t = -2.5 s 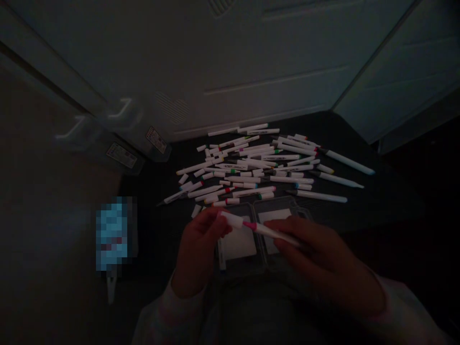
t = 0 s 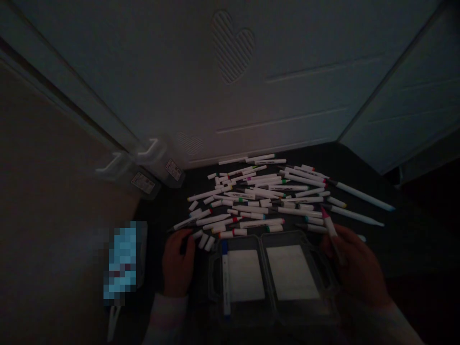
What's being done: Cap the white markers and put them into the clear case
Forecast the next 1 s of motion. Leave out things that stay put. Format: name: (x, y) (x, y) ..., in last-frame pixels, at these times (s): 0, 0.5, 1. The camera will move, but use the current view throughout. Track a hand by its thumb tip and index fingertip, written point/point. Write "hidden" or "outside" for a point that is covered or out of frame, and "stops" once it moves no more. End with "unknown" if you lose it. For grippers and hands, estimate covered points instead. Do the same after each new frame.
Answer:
white marker with pink tip: (331, 230) (328, 232) (342, 234)
left hand: (191, 238)/(191, 234) (190, 240)/(191, 234) (204, 244)/(204, 233)

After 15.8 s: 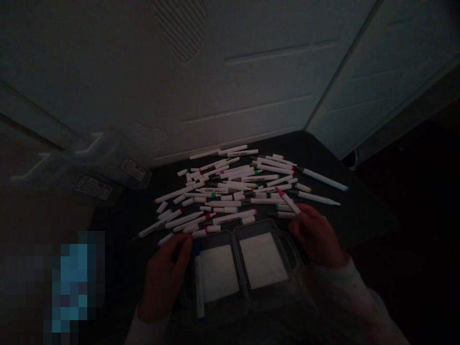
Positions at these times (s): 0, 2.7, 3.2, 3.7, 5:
white marker with pink tip: (290, 202) (297, 201) (295, 209) (301, 254) (308, 203)
white cap with red end: (205, 218) (236, 214) (231, 232) (238, 236) hidden
left hand: (191, 239)/(192, 238) (233, 220)/(237, 185) (224, 240)/(224, 200) (231, 239)/(233, 205) (230, 202)/(234, 196)
right hand: (299, 212)/(294, 208) (305, 209)/(296, 207) (304, 229)/(300, 219) (309, 271)/(306, 252) (318, 212)/(314, 210)

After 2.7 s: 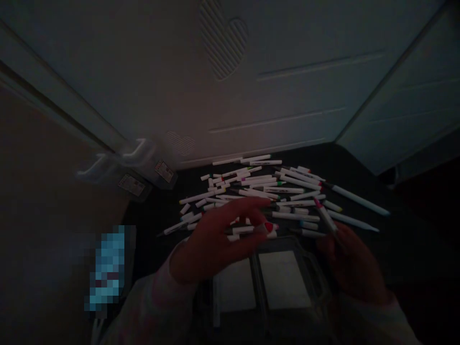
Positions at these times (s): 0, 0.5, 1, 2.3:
white marker with pink tip: (327, 220) (326, 230) (336, 283) (340, 225)
white cap with red end: (264, 228) (260, 247) (267, 251) hidden
left hand: (262, 234)/(270, 200) (253, 253)/(259, 215) (259, 254)/(267, 221) (252, 212)/(255, 205)
right hand: (336, 231)/(325, 226) (336, 254)/(331, 242) (344, 304)/(343, 283) (354, 236)/(347, 233)

